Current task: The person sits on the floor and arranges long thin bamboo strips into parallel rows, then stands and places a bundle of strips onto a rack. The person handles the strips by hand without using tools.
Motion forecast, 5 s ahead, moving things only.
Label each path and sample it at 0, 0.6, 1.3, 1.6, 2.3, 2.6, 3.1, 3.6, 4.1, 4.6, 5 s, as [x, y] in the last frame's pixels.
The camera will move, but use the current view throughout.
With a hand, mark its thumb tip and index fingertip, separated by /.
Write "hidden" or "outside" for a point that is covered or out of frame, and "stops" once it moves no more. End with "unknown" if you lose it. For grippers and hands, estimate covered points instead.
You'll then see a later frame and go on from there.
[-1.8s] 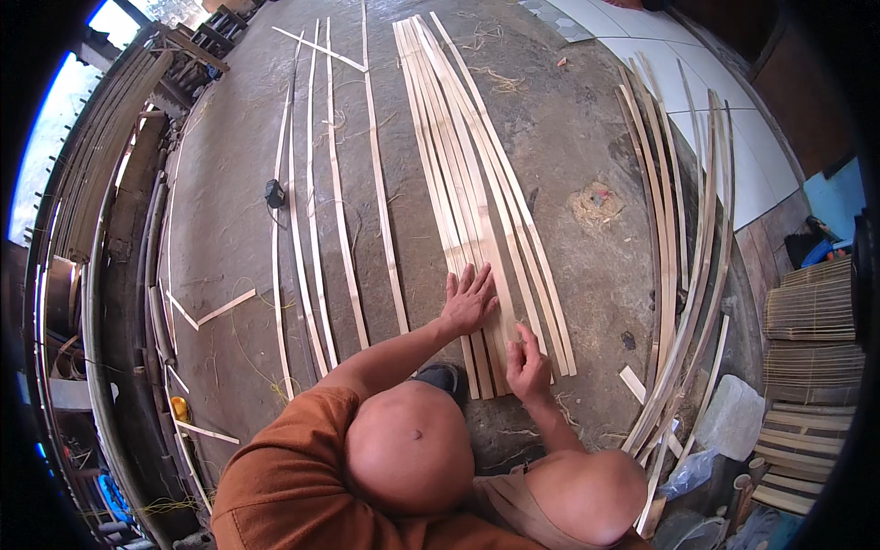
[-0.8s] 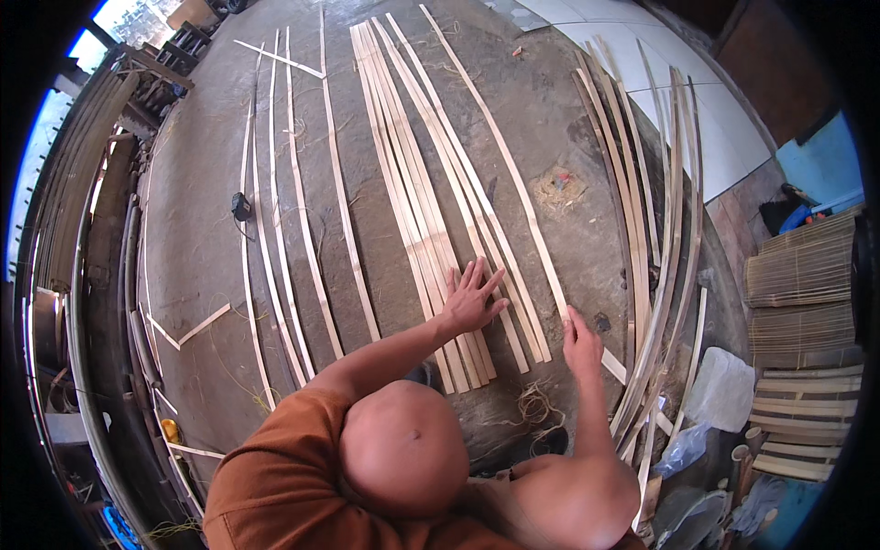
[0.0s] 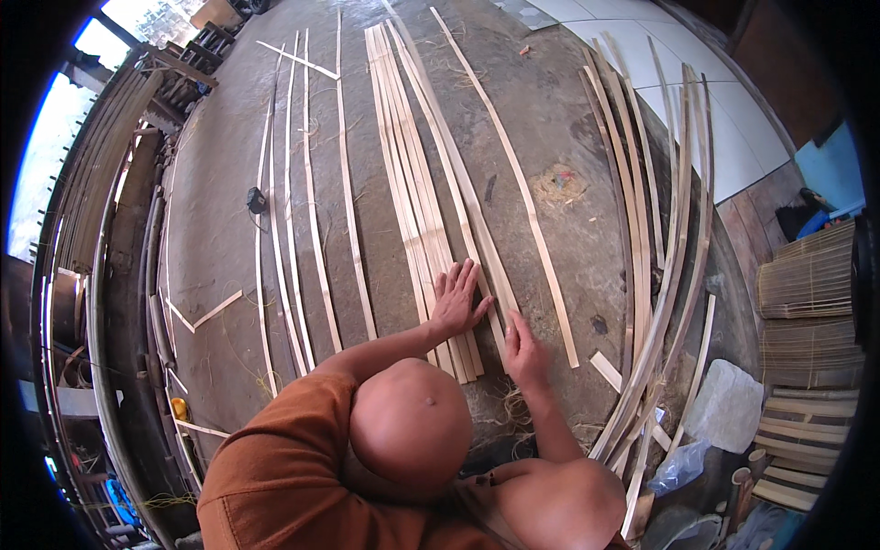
long thin bamboo strip: [459, 172] [441, 197] [406, 190] [404, 189] [414, 213] [417, 215] [418, 214] hidden hidden hidden hidden
left hand: [487, 300]/[471, 265] [458, 285]/[448, 257] [434, 281]/[423, 253] [433, 283]/[428, 258] [425, 286]/[416, 258] [426, 283]/[418, 258] [426, 281]/[419, 256] [464, 290]/[454, 259] stops
right hand: [509, 329]/[511, 311] [480, 320]/[483, 306] [453, 336]/[455, 321] [449, 340]/[452, 325] [444, 345]/[447, 326] [447, 344]/[449, 326] [444, 343]/[446, 323] [501, 334]/[510, 321] [479, 328]/[481, 312] [485, 327]/[491, 313] [487, 329]/[490, 313]

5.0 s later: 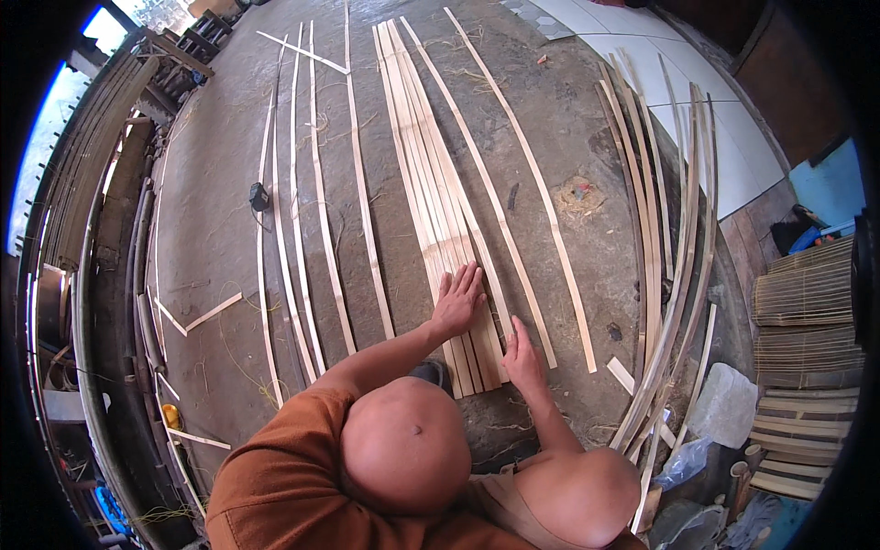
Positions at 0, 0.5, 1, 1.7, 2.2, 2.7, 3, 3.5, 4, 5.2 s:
long thin bamboo strip: [461, 195] [463, 195] [434, 198] [428, 202] [414, 201] hidden hidden hidden hidden hidden
left hand: [483, 297]/[476, 269] [481, 297]/[475, 269] [463, 295]/[456, 267] [453, 297]/[447, 268] [452, 301]/[447, 274] [441, 298]/[432, 271] [448, 298]/[442, 270] [447, 299]/[436, 271] [445, 299]/[434, 271] [419, 284]/[413, 267]
right hand: [510, 337]/[511, 320] [504, 336]/[506, 315] [484, 346]/[486, 326] [471, 350]/[477, 331] [466, 350]/[469, 330] [457, 354]/[461, 335] [468, 351]/[471, 333] [468, 352]/[473, 335] [469, 349]/[472, 332] [454, 360]/[453, 341]

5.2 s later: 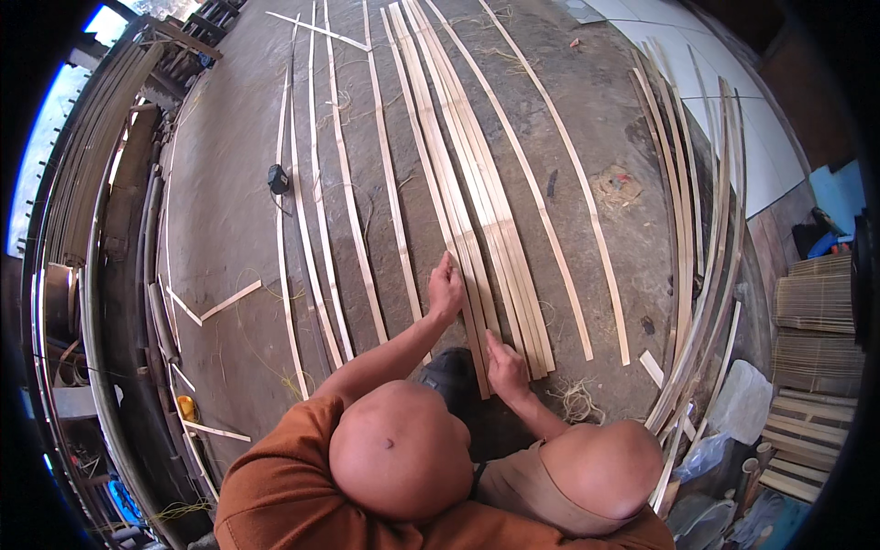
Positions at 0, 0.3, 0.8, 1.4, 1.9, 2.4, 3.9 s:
long thin bamboo strip: [529, 173] [529, 173] [529, 173] [513, 168] [510, 169] [484, 169] [512, 143]
left hand: [455, 271]/[448, 252] [461, 271]/[455, 251] [459, 265]/[446, 248] [530, 291]/[517, 257] [530, 291]/[518, 258] [526, 287]/[517, 254] [515, 277]/[503, 244]
right hand: [492, 350]/[491, 331] [496, 350]/[495, 331] [521, 338]/[527, 316] [558, 342]/[563, 330] [557, 340]/[560, 323] [531, 351]/[536, 328] [562, 332]/[566, 312]

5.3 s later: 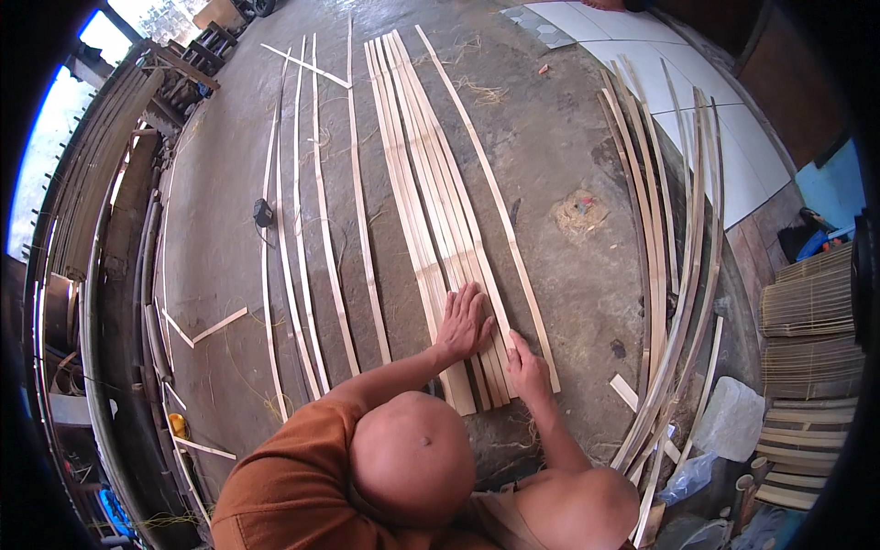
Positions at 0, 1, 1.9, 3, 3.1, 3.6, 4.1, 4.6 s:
long thin bamboo strip: [463, 199] [436, 206] hidden hidden hidden hidden hidden hidden
long thin bamboo strip: [498, 197] [498, 197] [498, 197] [494, 202] [494, 210] [490, 212] [488, 214] [494, 247]
long thin bamboo strip: hidden hidden [390, 233] [489, 208] [490, 216] [495, 220] [491, 223] [500, 257]
left hand: [489, 320]/[478, 292] [459, 314]/[449, 283] [404, 293]/[399, 281] [514, 305]/[500, 278] [512, 309]/[498, 282] [512, 303]/[498, 284] [511, 301]/[506, 299] [515, 303]/[514, 305]
right hand: [510, 352]/[511, 333] [481, 372]/[487, 354] [430, 388]/[435, 373] [540, 359]/[548, 344] [542, 365]/[551, 351] [544, 362]/[545, 354] stops

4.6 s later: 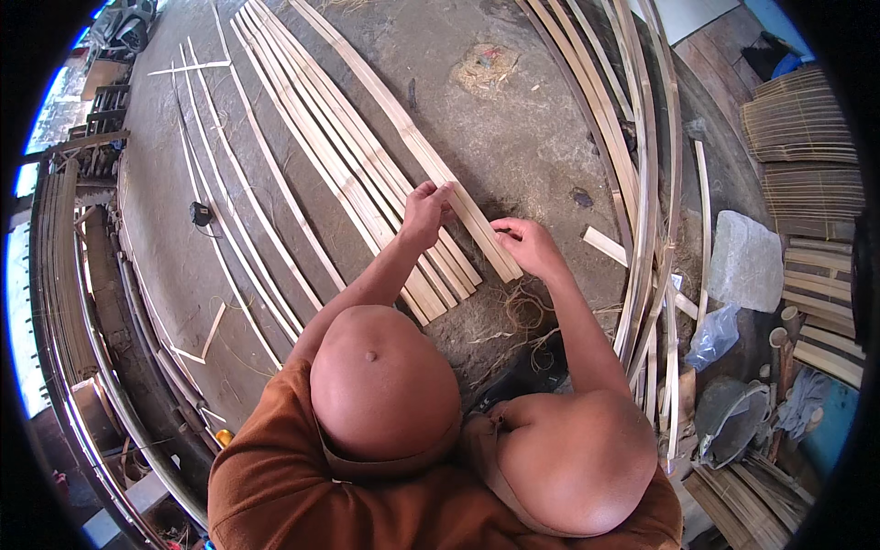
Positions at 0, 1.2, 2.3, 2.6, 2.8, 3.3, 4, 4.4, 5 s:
long thin bamboo strip: [418, 135] [394, 102] [395, 104] [395, 104] [396, 96] [404, 106] [381, 45] [136, 63] hidden
long thin bamboo strip: [411, 142] [382, 109] [383, 110] [383, 111] [381, 102] [382, 114] [353, 45] [106, 72] hidden
left hand: [449, 182]/[450, 185] [438, 180]/[435, 175] [444, 182]/[450, 180] [448, 181]/[450, 182] [444, 180]/[447, 185] [421, 152]/[432, 160] [395, 67]/[412, 61] unknown
right hand: [499, 236]/[495, 225] [497, 243]/[494, 227] [496, 236]/[493, 222] [492, 241]/[494, 234] [487, 247]/[492, 243] [501, 273]/[510, 274] [582, 320]/[581, 302] [827, 400]/[781, 366] unknown

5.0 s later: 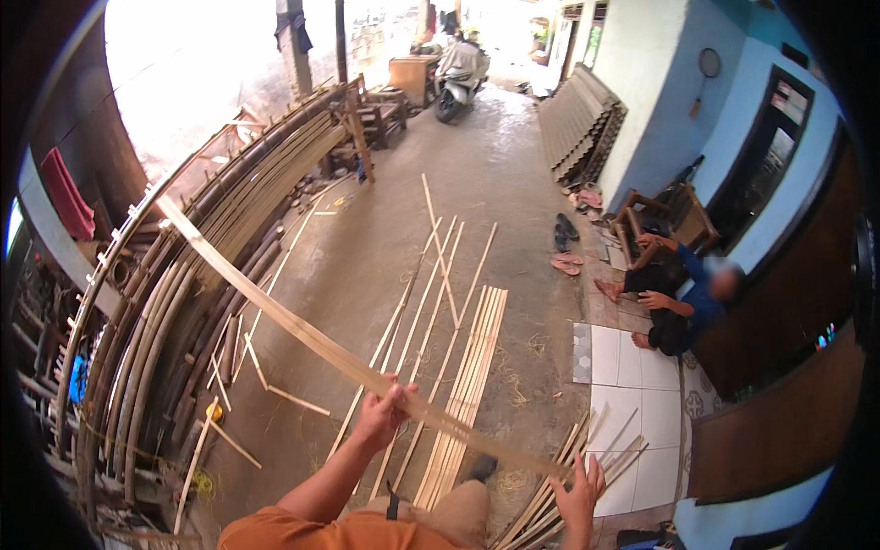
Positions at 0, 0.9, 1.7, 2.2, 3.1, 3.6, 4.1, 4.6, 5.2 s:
long thin bamboo strip: [360, 371] [320, 304] [347, 250] [300, 139] [271, 109] [282, 111] stops
long thin bamboo strip: [357, 375] [322, 309] [347, 250] [300, 140] [271, 109] [282, 112] stops
left hand: [397, 388]/[395, 379] [325, 291]/[317, 294] [343, 243]/[339, 249] [314, 129]/[306, 137] [269, 111]/[269, 113] [296, 101]/[294, 103] [305, 106]/[303, 108] stops
right hand: [555, 483]/[579, 459] [471, 269]/[467, 259] [403, 163]/[397, 155] [357, 117]/[355, 117] [287, 98]/[288, 100] [304, 100]/[303, 100] [329, 102]/[330, 106] [321, 96]/[318, 98] [315, 96]/[321, 99]

